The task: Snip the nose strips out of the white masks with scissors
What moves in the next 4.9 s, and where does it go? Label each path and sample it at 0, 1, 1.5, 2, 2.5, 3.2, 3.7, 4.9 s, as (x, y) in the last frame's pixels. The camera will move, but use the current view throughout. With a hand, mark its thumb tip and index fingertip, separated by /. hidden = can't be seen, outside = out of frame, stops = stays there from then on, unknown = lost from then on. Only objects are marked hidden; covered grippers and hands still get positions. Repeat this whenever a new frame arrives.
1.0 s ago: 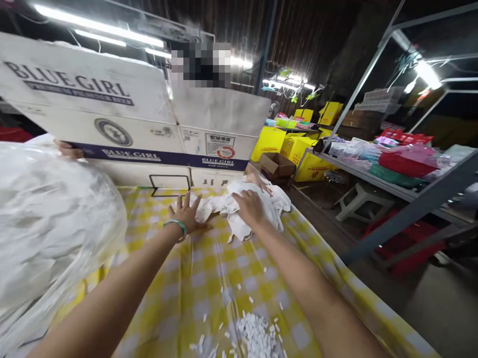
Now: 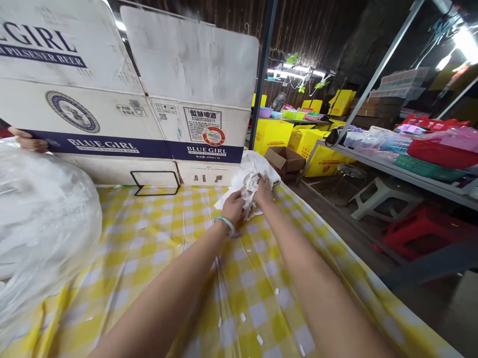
bundle of white masks: (249, 184) (183, 312) (183, 312) (183, 312) (183, 312) hidden hidden hidden
yellow checked tablecloth: (217, 273) outside outside outside outside outside hidden outside

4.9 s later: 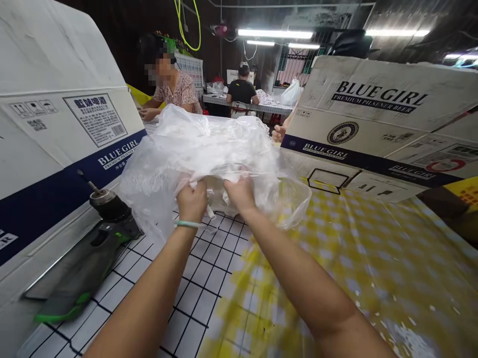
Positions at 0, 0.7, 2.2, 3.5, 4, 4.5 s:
loose heap of white masks: (217, 191) (218, 276) (204, 294) stops
left hand: (211, 180)/(206, 176) (219, 278)/(223, 269) outside outside outside outside
right hand: (227, 179)/(231, 168) (225, 265)/(222, 257) outside/(279, 345) outside outside outside

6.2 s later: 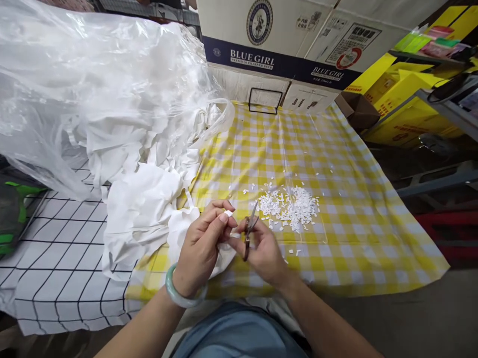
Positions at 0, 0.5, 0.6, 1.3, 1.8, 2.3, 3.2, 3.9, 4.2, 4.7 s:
metal scissors with copper handles: (249, 231) (260, 242) (259, 242) (259, 240) (273, 243) (291, 226) (236, 238) (250, 180) (226, 222) (220, 218)
white mask with straps: (190, 234) (196, 233) (197, 232) (199, 231) (207, 229) (216, 243) (198, 247) (202, 218) (197, 212) (196, 211)
left hand: (228, 214)/(237, 228) (246, 219)/(252, 233) (245, 219)/(252, 233) (250, 222)/(256, 234) (267, 220)/(269, 234) (200, 207)/(212, 209) (184, 209)/(189, 211) (158, 233)/(155, 248) (169, 240)/(168, 241) (177, 234)/(174, 245)
right hand: (230, 238)/(238, 230) (249, 250)/(272, 247) (249, 250)/(272, 248) (248, 246)/(274, 247) (264, 240)/(288, 250) (259, 229)/(268, 226) (214, 244)/(222, 234) (230, 194)/(241, 182) (204, 228)/(213, 216) (207, 226)/(209, 217)

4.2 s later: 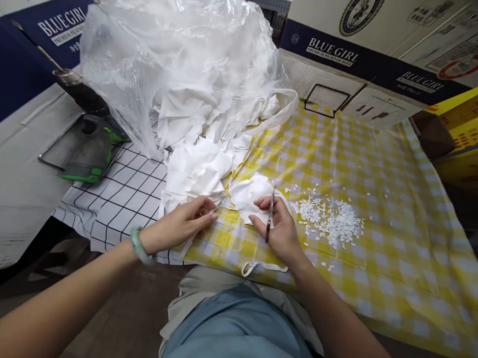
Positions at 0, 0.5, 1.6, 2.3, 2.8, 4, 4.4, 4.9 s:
metal scissors with copper handles: (270, 215) (265, 209) (285, 163) (294, 222) (298, 241) (320, 244) (357, 242) (293, 199)
white mask with straps: (252, 197) (252, 196) (254, 198) (261, 205) (269, 204) (277, 205) (273, 206) (269, 195)
left hand: (224, 215)/(218, 215) (234, 212)/(226, 220) (228, 200)/(232, 207) (275, 210)/(279, 224) (290, 221)/(296, 234) (323, 226)/(328, 241) (310, 227)/(310, 243) (274, 197)/(282, 184)
right hand: (254, 214)/(264, 205) (255, 213)/(258, 205) (258, 180)/(268, 174) (276, 231)/(292, 223) (284, 250)/(308, 253) (308, 243)/(329, 264) (323, 245)/(334, 232) (293, 204)/(298, 195)

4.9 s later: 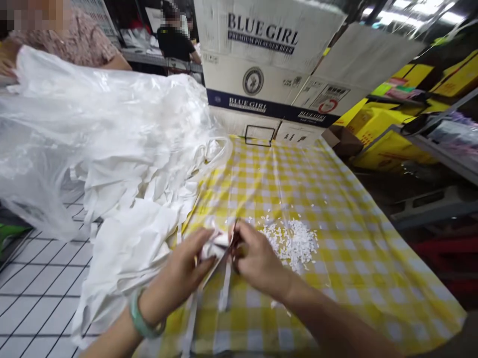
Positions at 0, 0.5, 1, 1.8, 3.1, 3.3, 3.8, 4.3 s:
metal scissors with copper handles: (231, 247) (275, 141) (178, 225) (213, 245) (185, 216) (207, 260) (220, 289) (245, 291)
white mask with straps: (215, 244) (257, 159) (256, 165) stops
white mask with straps: hidden hidden (126, 238) (190, 295) (168, 259) (173, 263) (176, 271) (189, 267)
left hand: (214, 249)/(220, 232) (216, 167)/(216, 166) (158, 246)/(160, 251) (191, 320)/(211, 321) (110, 304)/(135, 306) (155, 301)/(168, 310) (171, 296)/(184, 309) (219, 281)/(231, 289)
right hand: (234, 251)/(233, 242) (269, 153)/(274, 145) (179, 234)/(184, 229) (193, 274)/(209, 254) (163, 248)/(164, 240) (196, 265)/(196, 260) (198, 293)/(203, 293) (232, 319)/(254, 307)

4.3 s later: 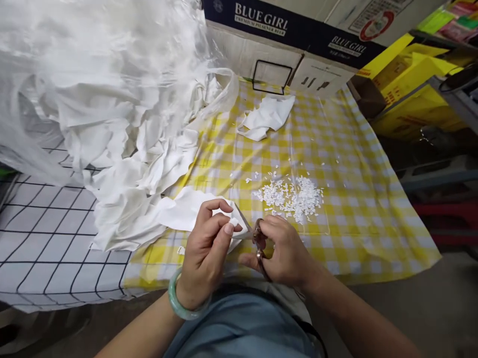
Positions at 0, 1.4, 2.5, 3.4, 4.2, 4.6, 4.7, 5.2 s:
metal scissors with copper handles: (253, 236) (255, 232) (209, 243) (257, 175) (220, 188) (217, 209) (220, 214) (269, 226)
white mask with straps: (196, 212) (204, 207) (211, 218) (191, 209) (188, 203) (203, 197) (204, 197) (225, 199)
left hand: (229, 224)/(241, 232) (241, 223)/(249, 234) (180, 221)/(187, 213) (150, 189)/(158, 180) (162, 221)/(169, 227) (190, 221)/(200, 237) (197, 207)/(208, 222) (252, 210)/(259, 221)
right hand: (240, 256)/(261, 248) (242, 245)/(266, 249) (208, 241)/(212, 230) (239, 177)/(247, 180) (203, 207)/(209, 197) (188, 228)/(200, 224) (194, 233)/(204, 229) (255, 242)/(276, 241)

